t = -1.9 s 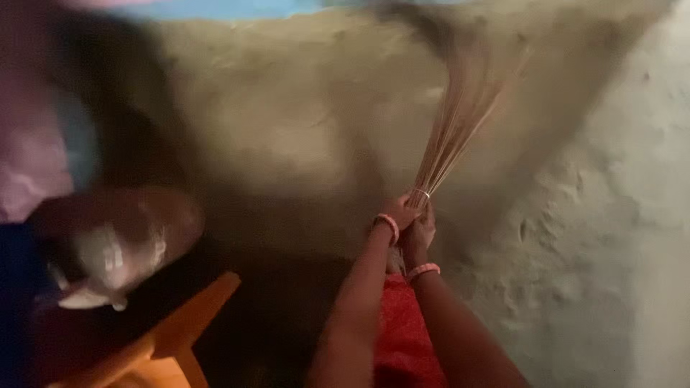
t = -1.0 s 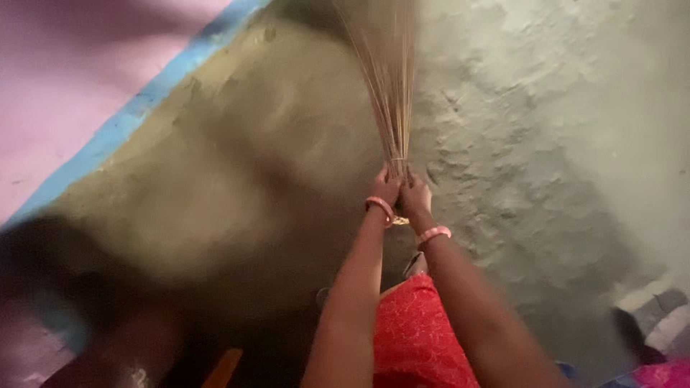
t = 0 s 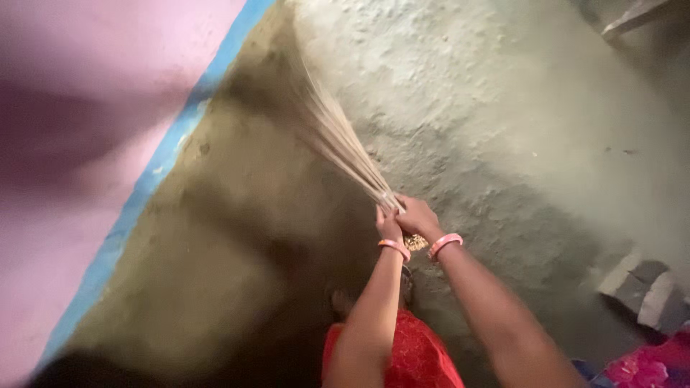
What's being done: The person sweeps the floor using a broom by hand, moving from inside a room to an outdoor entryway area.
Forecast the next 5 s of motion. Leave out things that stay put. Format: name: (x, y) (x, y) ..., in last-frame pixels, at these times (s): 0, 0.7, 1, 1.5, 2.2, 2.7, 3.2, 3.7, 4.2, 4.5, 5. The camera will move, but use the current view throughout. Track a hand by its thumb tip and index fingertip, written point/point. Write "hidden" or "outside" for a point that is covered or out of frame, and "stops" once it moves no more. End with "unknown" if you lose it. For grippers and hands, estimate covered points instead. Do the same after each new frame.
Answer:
straw hand broom: (354, 162) (417, 82) (384, 17) (382, 36) outside outside outside outside outside outside outside
left hand: (395, 201)/(382, 193) (385, 134)/(380, 131) (369, 96)/(365, 86) (380, 87)/(377, 81) (470, 39)/(459, 41) (504, 6)/outside outside outside outside outside outside
right hand: (395, 207)/(394, 190) (382, 133)/(380, 129) (368, 94)/(376, 82) (381, 92)/(384, 85) (468, 37)/(466, 35) outside outside outside outside outside outside

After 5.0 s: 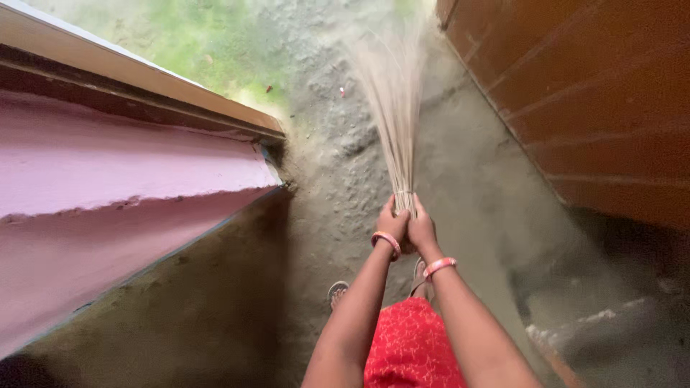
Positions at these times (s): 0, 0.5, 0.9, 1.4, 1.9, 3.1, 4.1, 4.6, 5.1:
straw hand broom: (399, 145) (410, 140) (405, 135) (367, 157) (375, 177) (377, 224) (377, 119) (405, 124) (383, 166)
left hand: (405, 214)/(394, 198) (412, 208)/(408, 199) (411, 209)/(397, 200) (419, 212)/(412, 209) (443, 225)/(441, 228) (449, 244)/(448, 244) (421, 181)/(410, 167) (390, 198)/(392, 192) (345, 216)/(341, 213)
right hand: (409, 212)/(415, 197) (413, 210)/(424, 193) (410, 211)/(418, 192) (410, 231)/(415, 200) (442, 249)/(439, 215) (448, 272)/(442, 249) (419, 193)/(421, 162) (374, 207)/(395, 188) (329, 216)/(336, 212)

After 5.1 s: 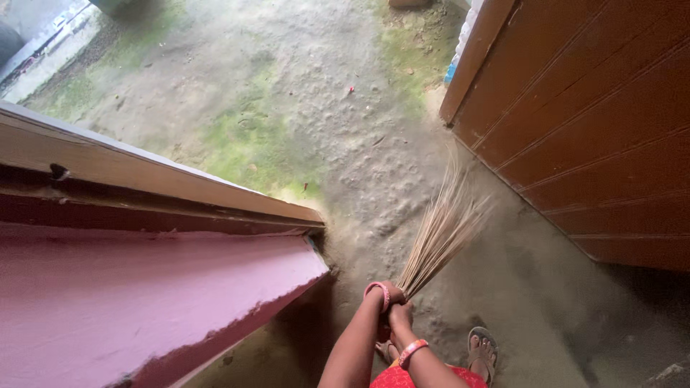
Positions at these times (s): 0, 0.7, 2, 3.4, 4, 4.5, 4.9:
straw hand broom: (433, 248) (405, 217) (422, 157) (383, 91) (369, 77) (353, 91) (371, 95)
left hand: (407, 297)/(400, 294) (390, 273)/(383, 264) (414, 207)/(406, 200) (384, 150)/(382, 149) (374, 132)/(366, 130) (365, 134)/(361, 138) (375, 124)/(372, 130)
right hand: (393, 300)/(396, 295) (380, 271)/(385, 261) (407, 210)/(410, 206) (378, 149)/(391, 140) (369, 137)/(381, 125) (362, 130)/(360, 130) (369, 123)/(364, 132)

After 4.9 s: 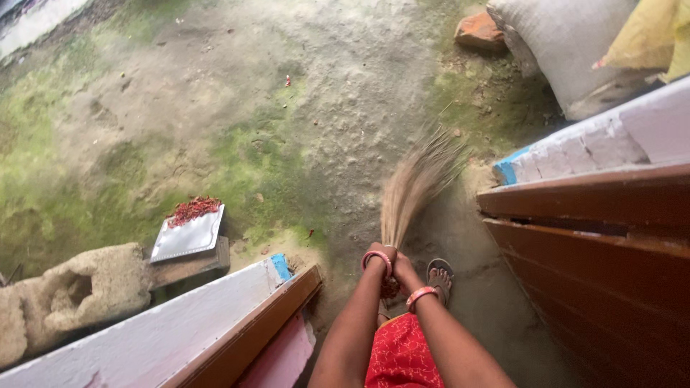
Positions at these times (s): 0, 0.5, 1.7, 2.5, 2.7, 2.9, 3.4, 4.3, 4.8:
straw hand broom: (403, 205) (420, 176) (355, 221) (394, 241) (415, 176) (384, 156) (398, 131) (335, 116) (327, 111)
left hand: (399, 246)/(395, 245) (408, 232)/(406, 225) (426, 245)/(436, 250) (459, 236)/(463, 231) (457, 204)/(460, 198) (437, 195)/(439, 187) (440, 180)/(437, 175) (334, 180)/(329, 173) (329, 163)/(318, 156)
right hand: (393, 245)/(384, 247) (411, 229)/(403, 231) (431, 265)/(418, 240) (454, 248)/(456, 241) (453, 205)/(455, 195) (445, 198)/(438, 176) (441, 184)/(440, 159) (326, 182)/(325, 176) (328, 165)/(322, 162)

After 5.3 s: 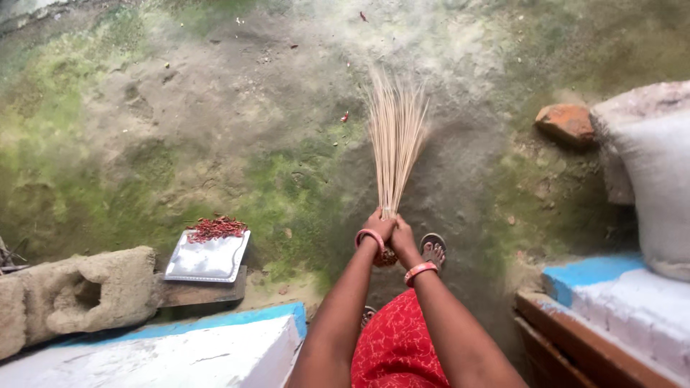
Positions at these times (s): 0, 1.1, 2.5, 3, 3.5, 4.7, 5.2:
straw hand broom: (394, 167) (364, 224) (265, 130) (277, 49) (286, 74) outside (237, 27)
left hand: (395, 221)/(386, 209) (416, 223)/(425, 225) (312, 147)/(307, 155) (300, 113)/(289, 109) (298, 125)/(297, 124) (280, 55)/(270, 58) (265, 64)/(263, 71)
right hand: (391, 221)/(385, 216) (426, 245)/(419, 234) (310, 151)/(312, 142) (282, 113)/(293, 98) (284, 125)/(288, 122) (266, 50)/(277, 41) (246, 61)/(255, 60)

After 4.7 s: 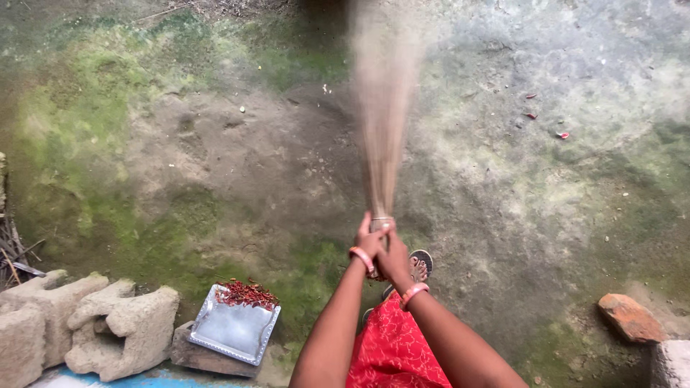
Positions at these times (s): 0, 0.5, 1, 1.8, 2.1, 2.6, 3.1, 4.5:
straw hand broom: (383, 151) (344, 166) (272, 140) (315, 110) (308, 165) (397, 75) (471, 70) (441, 0)
left hand: (386, 225)/(370, 209) (364, 216)/(356, 211) (306, 203)/(298, 193) (333, 186)/(322, 173) (350, 195)/(340, 190) (409, 155)/(394, 142) (455, 138)/(444, 126) (403, 63)/(396, 47)
right hand: (380, 239)/(391, 223) (351, 228)/(356, 218) (301, 214)/(310, 194) (321, 193)/(336, 173) (338, 201)/(345, 193) (404, 157)/(417, 140) (453, 135)/(463, 128) (405, 45)/(404, 46)

